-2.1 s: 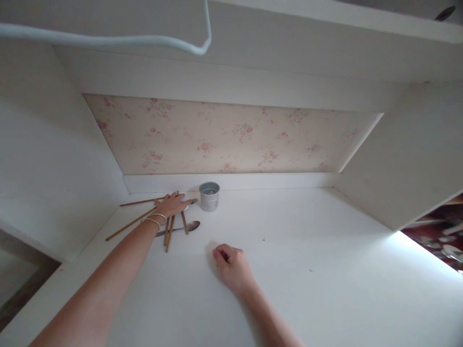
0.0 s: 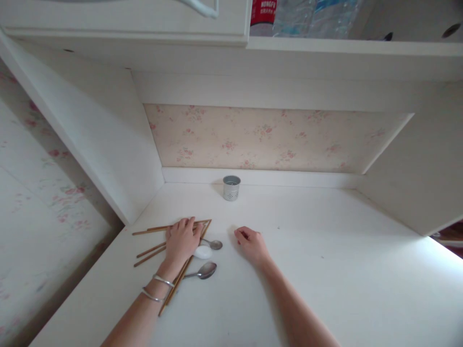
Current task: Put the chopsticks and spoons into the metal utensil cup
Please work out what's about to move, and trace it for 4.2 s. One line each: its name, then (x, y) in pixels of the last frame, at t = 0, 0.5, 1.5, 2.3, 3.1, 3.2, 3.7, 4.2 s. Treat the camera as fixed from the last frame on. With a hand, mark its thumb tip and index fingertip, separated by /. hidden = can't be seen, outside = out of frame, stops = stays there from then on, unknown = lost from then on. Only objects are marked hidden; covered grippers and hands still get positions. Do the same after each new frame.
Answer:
metal utensil cup: (231, 188) (231, 188) (232, 189) (245, 236) (240, 237) stops
wooden chopstick: (177, 226) (189, 221) (187, 222) (187, 222) (196, 220) (194, 216) (206, 190) (237, 201)
left hand: (201, 226)/(196, 219) (200, 222)/(203, 218) (177, 237)/(182, 241) (181, 238)/(186, 240) (195, 220)/(197, 218) (195, 219)/(196, 219) (210, 189)/(211, 185) (243, 192)/(240, 196)
right hand: (238, 231)/(235, 236) (238, 231)/(235, 237) (232, 188)/(232, 188) (252, 246)/(248, 241) (269, 236)/(267, 229) stops

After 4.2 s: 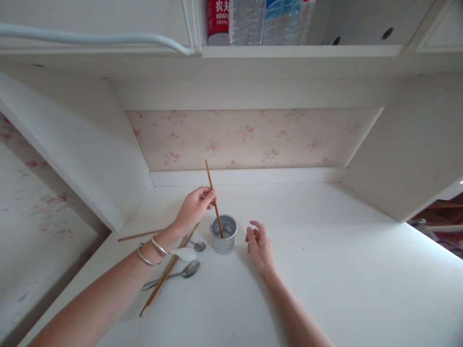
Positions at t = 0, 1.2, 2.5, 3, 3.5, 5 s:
wooden chopstick: (214, 200) (222, 206) stops
wooden chopstick: (148, 233) (148, 233) (147, 233) (135, 217) (186, 207) (223, 208)
left hand: (216, 191)/(217, 194) (209, 213)/(210, 214) unknown
right hand: (249, 229)/(248, 224) (246, 229)/(245, 226) (151, 237)/(152, 236) (138, 219)/(138, 219) (184, 207)/(193, 191) (223, 207)/(223, 208)

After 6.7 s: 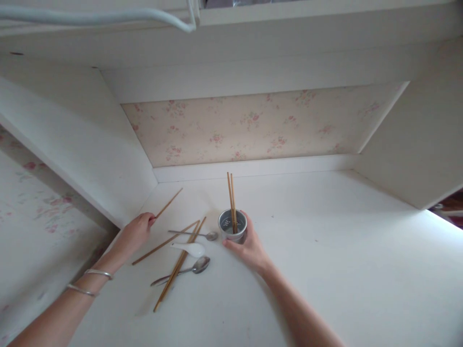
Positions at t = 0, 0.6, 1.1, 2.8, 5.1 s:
wooden chopstick: (156, 217) (214, 184) (222, 189) (232, 202) hidden
wooden chopstick: (167, 242) (167, 242) (167, 242) (167, 242) (184, 221)
left hand: (154, 221)/(156, 221) (219, 190)/(216, 190) (228, 195)/(226, 196) (254, 293)/(259, 294) unknown

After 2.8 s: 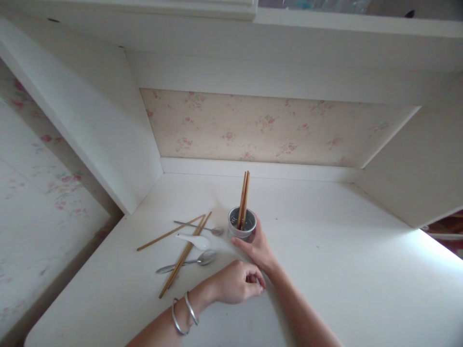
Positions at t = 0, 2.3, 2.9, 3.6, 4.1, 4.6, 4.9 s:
wooden chopstick: (171, 232) (200, 212) (254, 195) (247, 202) (248, 202) hidden hidden
right hand: (234, 240)/(247, 212) (201, 209)/(201, 203) (254, 191)/(253, 192) (247, 200)/(245, 203) (242, 216)/(251, 200) (232, 238)/(244, 211) (232, 237)/(244, 212)

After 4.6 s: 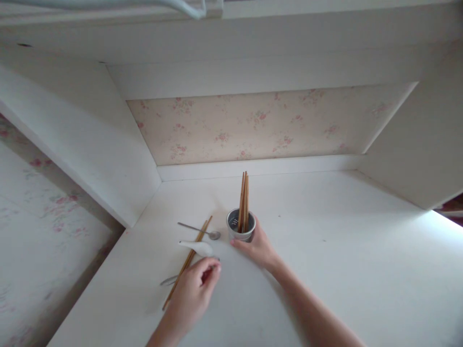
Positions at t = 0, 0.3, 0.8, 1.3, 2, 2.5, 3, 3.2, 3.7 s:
wooden chopstick: (187, 263) (187, 263) (182, 262) (164, 260) (212, 188) (240, 197) (241, 202) hidden hidden
left hand: (219, 268)/(222, 271) (184, 258)/(183, 265) (190, 254)/(182, 269) (164, 257)/(158, 268) (215, 189)/(213, 196) (240, 204)/(239, 207) (239, 208)/(237, 205) (239, 226)/(232, 211) (251, 244)/(236, 221)
right hand: (233, 242)/(243, 213) (233, 242)/(244, 214) (234, 241)/(244, 214) (234, 242)/(245, 213) (234, 243)/(246, 213) (235, 242)/(246, 212) (236, 242)/(246, 211) (237, 241)/(246, 211) (246, 249)/(244, 218)

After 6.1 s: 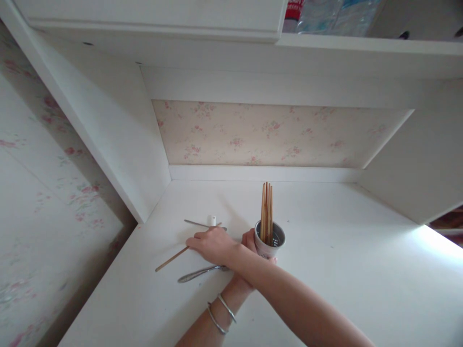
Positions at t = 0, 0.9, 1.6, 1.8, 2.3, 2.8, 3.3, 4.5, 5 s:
metal utensil cup: (269, 239) hidden (269, 241) (268, 240) (268, 241) (272, 241) (275, 241) stops
wooden chopstick: (188, 247) (283, 191) (275, 208) (273, 213) stops
large metal spoon: (207, 270) (207, 270) (207, 270) (207, 270) (207, 270) (207, 270) (228, 270) (272, 221) (269, 225)
right hand: (195, 247)/(193, 247) (280, 210)/(287, 193) (279, 209)/(275, 210) (274, 213)/(269, 216) (273, 215)/(268, 227) (275, 248)/(275, 214) (276, 252)/(276, 219) stops

